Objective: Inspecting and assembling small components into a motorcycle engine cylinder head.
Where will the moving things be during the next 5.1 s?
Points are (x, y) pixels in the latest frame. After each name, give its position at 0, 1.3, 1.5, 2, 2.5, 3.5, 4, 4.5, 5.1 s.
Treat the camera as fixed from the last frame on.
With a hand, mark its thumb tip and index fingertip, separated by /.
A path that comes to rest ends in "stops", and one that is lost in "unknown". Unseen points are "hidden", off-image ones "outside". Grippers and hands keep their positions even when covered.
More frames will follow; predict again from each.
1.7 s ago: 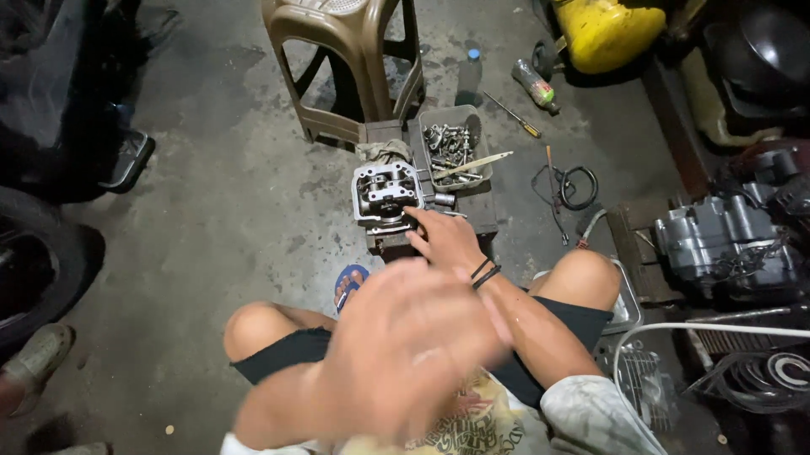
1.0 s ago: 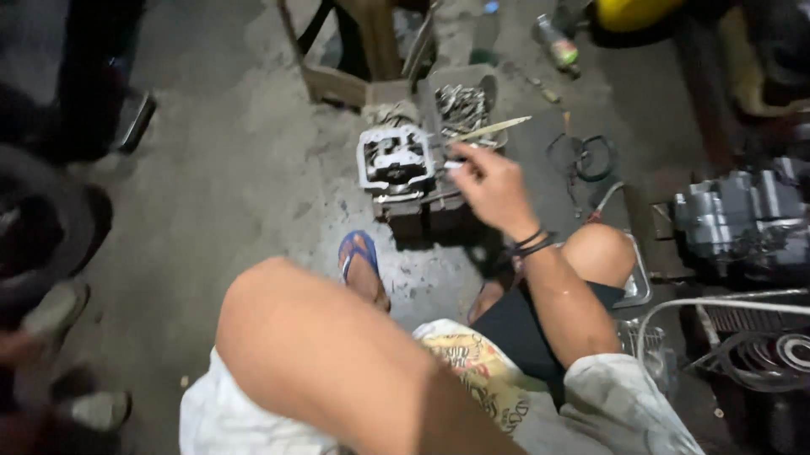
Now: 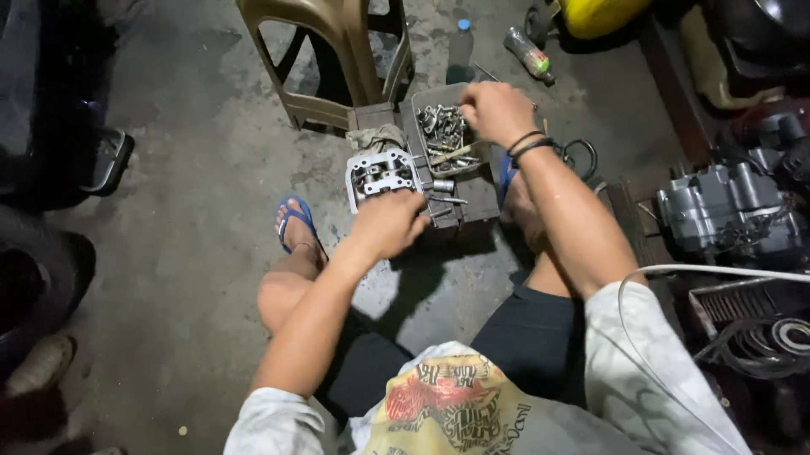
silver cam chain tensioner: hidden (407, 160) (411, 163) (412, 166) (416, 170) stops
left hand: (427, 218)/(415, 213) (405, 166)/(398, 141) (405, 169)/(402, 146) (411, 178)/(400, 144) (418, 185)/(404, 147) (417, 183)/(420, 155) (419, 183)/(414, 152) (422, 184)/(398, 152) (428, 189)/(409, 158)
right hand: (464, 103)/(460, 107) (428, 167)/(427, 148) (430, 166)/(428, 150) (434, 169)/(430, 154) (436, 169)/(436, 157) (429, 178)/(426, 173) (431, 173)/(432, 159) (432, 168)/(432, 157) (430, 173)/(421, 155)

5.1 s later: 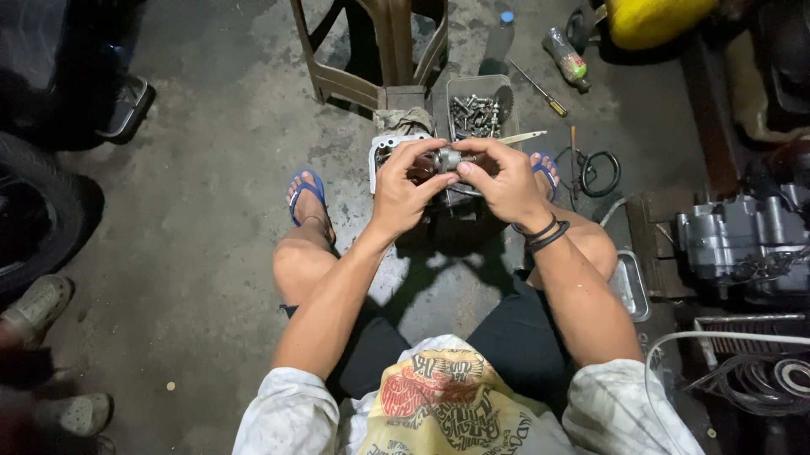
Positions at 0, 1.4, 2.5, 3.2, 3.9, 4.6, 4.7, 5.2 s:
silver cam chain tensioner: (445, 159) (459, 150) (458, 149) (448, 159) (442, 155) (429, 149) (432, 152) (426, 149)
left hand: (457, 176)/(443, 143) (452, 169)/(448, 140) (453, 167)/(446, 144) (449, 174)/(443, 143) (444, 169)/(436, 141) (437, 161)/(420, 137) (438, 163)/(423, 139) (430, 160)/(419, 135)
right hand: (463, 161)/(455, 141) (474, 145)/(468, 136) (473, 147)/(470, 135) (465, 160)/(462, 140) (460, 163)/(462, 140) (470, 186)/(468, 175) (461, 190)/(457, 183) (471, 178)/(472, 178)

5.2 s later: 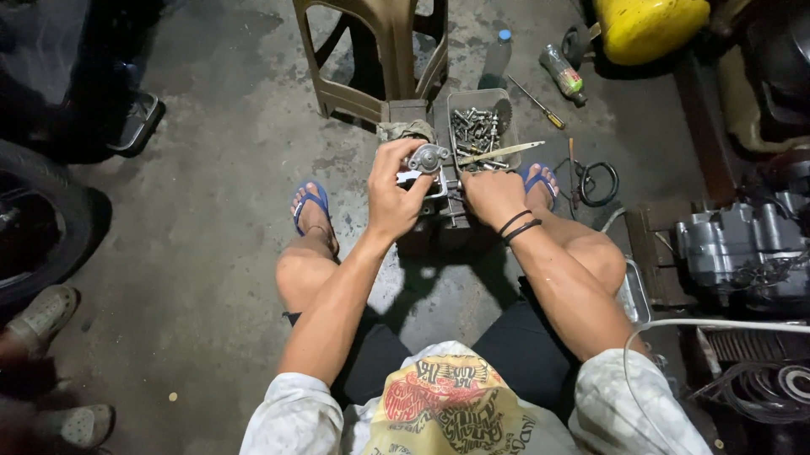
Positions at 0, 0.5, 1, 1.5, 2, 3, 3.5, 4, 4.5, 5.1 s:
silver cam chain tensioner: (428, 158) (426, 157) (421, 149) (415, 159) (423, 171) (426, 171) (427, 173) (420, 170) (424, 173) (429, 175)
slim steel screwdriver bit: hidden hidden (474, 184) (462, 154) (445, 176) (449, 177) (445, 182) (455, 184) (445, 186) (446, 186)
left hand: (432, 168)/(421, 144) (428, 167)/(419, 140) (424, 163)/(414, 135) (407, 174)/(424, 149) (419, 152)/(434, 163) (417, 149)/(434, 158) (419, 148)/(438, 159) (409, 145)/(430, 157) (416, 146)/(436, 161) (421, 147)/(438, 163)
right hand: (472, 187)/(472, 188) (465, 192)/(466, 188) (486, 190)/(475, 171) (475, 165)/(467, 153) (450, 173)/(447, 171) (453, 172)/(455, 171) (441, 182)/(444, 179) (452, 176)/(453, 173) (439, 189)/(441, 183) (440, 188)/(442, 182)

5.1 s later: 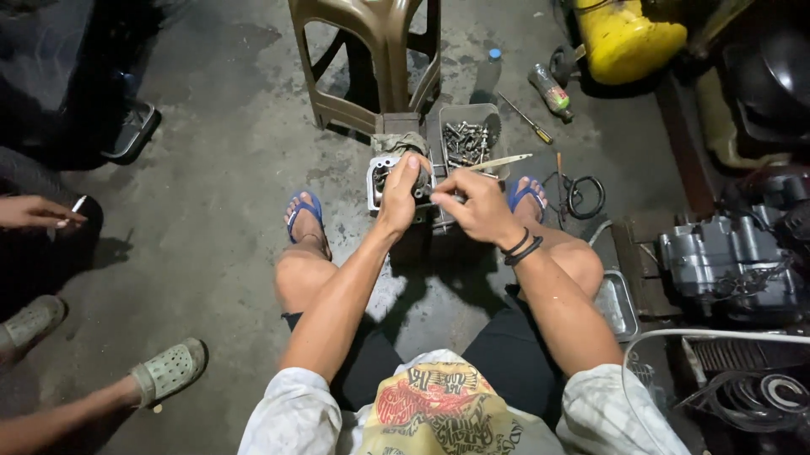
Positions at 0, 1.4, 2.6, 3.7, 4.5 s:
left hand: (414, 156)/(431, 172) (408, 157)/(420, 175) (402, 154)/(414, 169) (386, 154)/(414, 171) (395, 160)/(413, 181)

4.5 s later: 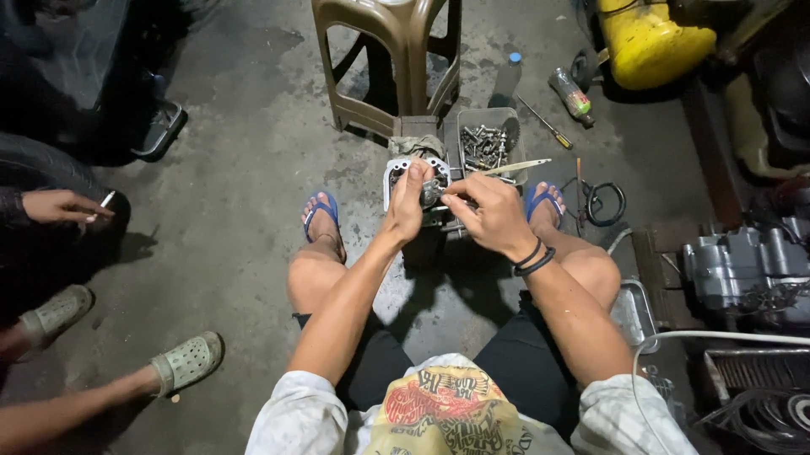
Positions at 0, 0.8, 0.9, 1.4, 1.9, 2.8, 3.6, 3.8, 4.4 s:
right hand: (444, 195)/(445, 193) (450, 189)/(451, 187) (446, 192)/(448, 190) (444, 193)/(446, 194) (447, 186)/(448, 184) (450, 181)/(451, 181) (451, 182)/(452, 181) (450, 186)/(451, 186) (460, 183)/(464, 183)

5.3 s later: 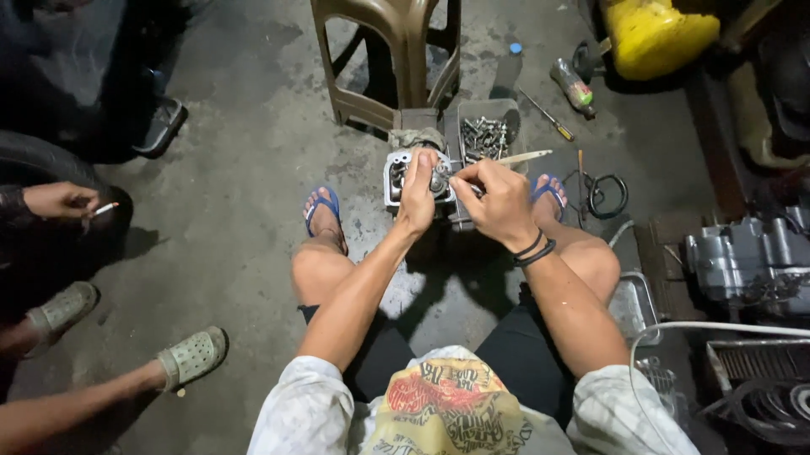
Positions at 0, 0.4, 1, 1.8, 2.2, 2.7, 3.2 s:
silver cam chain tensioner: (438, 182) (435, 183) (443, 195) (515, 281) (519, 267) (518, 280) hidden
slim steel screwdriver bit: (456, 177) (480, 174) (483, 172) (466, 167) (468, 163) (468, 164) (481, 154)
left hand: (422, 153)/(435, 168) (418, 152)/(439, 167) (464, 195)/(456, 189) (540, 296)/(549, 250) (549, 284)/(541, 273) (545, 291)/(532, 265) (530, 314)/(563, 285)
right hand: (455, 176)/(460, 180) (465, 162)/(470, 168) (470, 166)/(478, 165) (456, 162)/(464, 163) (458, 160)/(467, 159) (458, 161)/(466, 160) (472, 148)/(480, 155)

